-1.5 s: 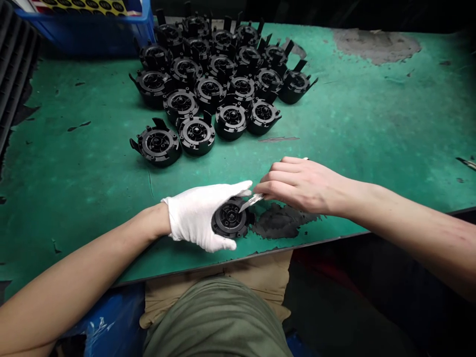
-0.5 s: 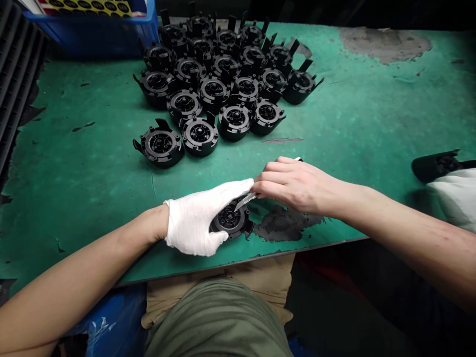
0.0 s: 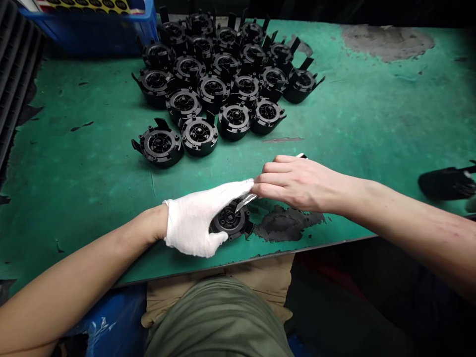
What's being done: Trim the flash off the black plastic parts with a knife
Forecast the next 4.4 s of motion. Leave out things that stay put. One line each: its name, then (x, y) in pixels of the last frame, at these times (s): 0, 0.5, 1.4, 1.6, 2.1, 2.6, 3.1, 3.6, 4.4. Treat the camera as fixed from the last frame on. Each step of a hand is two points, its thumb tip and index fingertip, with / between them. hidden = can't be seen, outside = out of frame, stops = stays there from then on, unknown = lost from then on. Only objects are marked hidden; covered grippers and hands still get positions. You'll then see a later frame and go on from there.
slim metal craft knife: (254, 196) (256, 199) (259, 212) (261, 212) (260, 210) (261, 212) (271, 208) (260, 209) (266, 207)
left hand: (225, 233)/(256, 185) (229, 234)/(256, 195) (225, 238)/(246, 198) (227, 240)/(245, 196) (230, 254)/(244, 195) (230, 255)/(245, 195) (231, 252)/(244, 194) (231, 247)/(244, 191) (231, 248)/(243, 190)
right hand: (264, 186)/(255, 192) (269, 192)/(259, 196) (275, 215)/(266, 209) (270, 218)/(266, 210) (268, 216)/(264, 209) (273, 218)/(265, 211) (275, 216)/(271, 207) (267, 216)/(265, 209) (272, 211)/(268, 208)

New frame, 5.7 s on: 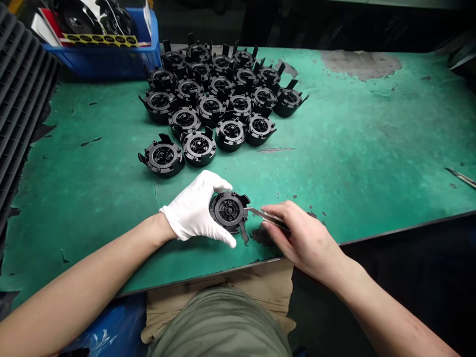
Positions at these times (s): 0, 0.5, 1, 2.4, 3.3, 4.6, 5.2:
slim metal craft knife: (269, 217) (251, 213) (251, 215) (245, 217) (248, 213) (252, 220) (250, 226)
left hand: (237, 248)/(228, 189) (237, 243)/(237, 197) (238, 245)/(235, 203) (239, 244)/(235, 207) (239, 244)/(234, 206) (234, 238)/(235, 199) (235, 236)/(234, 199)
right hand: (268, 224)/(263, 212) (260, 215)/(254, 210) (263, 218)/(253, 208) (261, 219)/(252, 218) (256, 213)/(254, 211) (261, 225)/(264, 231) (259, 232)/(260, 242)

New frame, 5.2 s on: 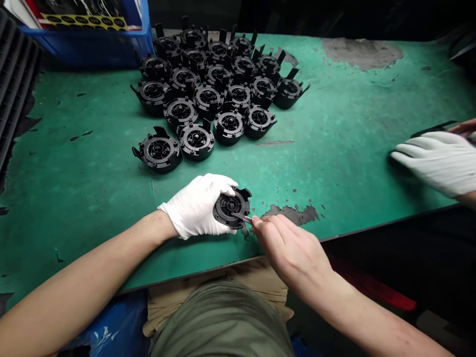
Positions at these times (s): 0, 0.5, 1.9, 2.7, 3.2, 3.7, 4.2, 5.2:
round black plastic part with tabs: (231, 206) (231, 207) (231, 208) (231, 210) (227, 218) (266, 171) (227, 202) (240, 214)
slim metal craft knife: (250, 220) (248, 209) (283, 279) (296, 268) (258, 253) (276, 188) (270, 218) (265, 208)
left hand: (235, 230)/(233, 193) (234, 232)/(234, 195) (237, 243)/(236, 186) (225, 202)/(230, 189) (221, 191)/(222, 189) (199, 164)/(197, 156) (241, 231)/(238, 177) (241, 244)/(250, 195)
right hand: (259, 227)/(261, 236) (258, 210)/(258, 212) (282, 276)/(276, 267) (279, 257)/(269, 246) (249, 217)/(243, 214) (288, 191)/(278, 182) (257, 200)/(251, 189) (276, 213)/(264, 207)

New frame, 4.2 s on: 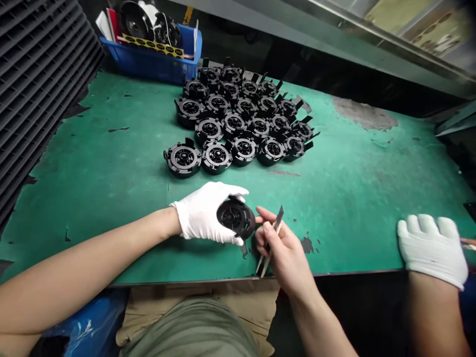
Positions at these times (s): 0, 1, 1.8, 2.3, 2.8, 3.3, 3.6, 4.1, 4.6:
round black plastic part with tabs: (235, 218) (243, 232) (242, 232) (242, 233) (241, 230) (240, 231) stops
slim metal craft knife: (271, 241) (267, 231) (262, 230) (262, 230) (285, 230) (261, 236) (259, 237) (259, 238) (256, 245)
left hand: (244, 248)/(249, 197) (239, 261)/(256, 216) (242, 261)/(249, 226) (242, 260)/(247, 228) (244, 263)/(242, 218) (239, 263)/(243, 220) (235, 261)/(249, 212) (236, 264)/(241, 225) (234, 263)/(241, 224)
right hand: (263, 222)/(256, 211) (276, 238)/(267, 230) (281, 236)/(267, 227) (281, 237)/(263, 229) (287, 241)/(277, 227) (269, 247)/(263, 234) (274, 249)/(264, 235) (279, 253)/(265, 237) (280, 265)/(261, 241)

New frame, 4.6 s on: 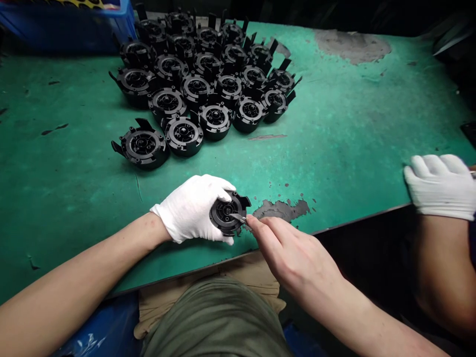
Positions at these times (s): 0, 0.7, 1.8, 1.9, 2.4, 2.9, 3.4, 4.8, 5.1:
round black plastic part with tabs: (228, 213) (227, 210) (225, 200) (227, 203) stops
slim metal craft knife: (246, 221) (248, 217) (256, 211) (259, 209) (251, 205) (249, 205) (249, 207) (247, 202) (247, 207)
left hand: (230, 244)/(229, 203) (233, 239)/(236, 189) (232, 227)/(231, 173) (236, 233)/(230, 185) (234, 232)/(229, 184) (234, 232)/(231, 184) (235, 235)/(230, 184) (235, 230)/(236, 183) (235, 229)/(235, 183)
right hand: (274, 236)/(251, 216) (256, 229)/(249, 218) (258, 221)/(249, 204) (261, 217)/(254, 202) (261, 213)/(256, 206) (259, 214)/(255, 208) (260, 219)/(253, 212) (265, 213)/(254, 208) (263, 219)/(253, 207)

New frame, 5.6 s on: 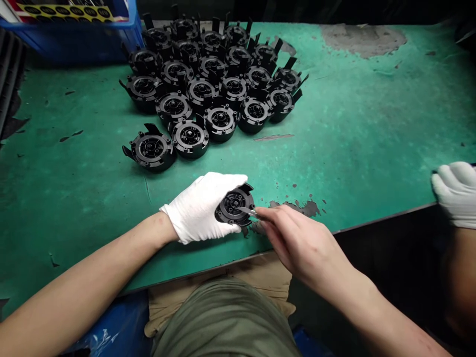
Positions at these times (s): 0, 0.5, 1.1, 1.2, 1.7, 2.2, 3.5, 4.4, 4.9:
left hand: (242, 229)/(249, 182) (247, 254)/(244, 188) (246, 251)/(246, 190) (246, 251)/(245, 190) (248, 251)/(246, 190) (247, 252)/(245, 192) (250, 246)/(227, 209) stops
right hand: (266, 226)/(257, 214) (268, 215)/(258, 206) (268, 213)/(261, 208) (268, 213)/(262, 209) (270, 214)/(263, 211) (272, 213)/(259, 210) (264, 222)/(259, 210) stops

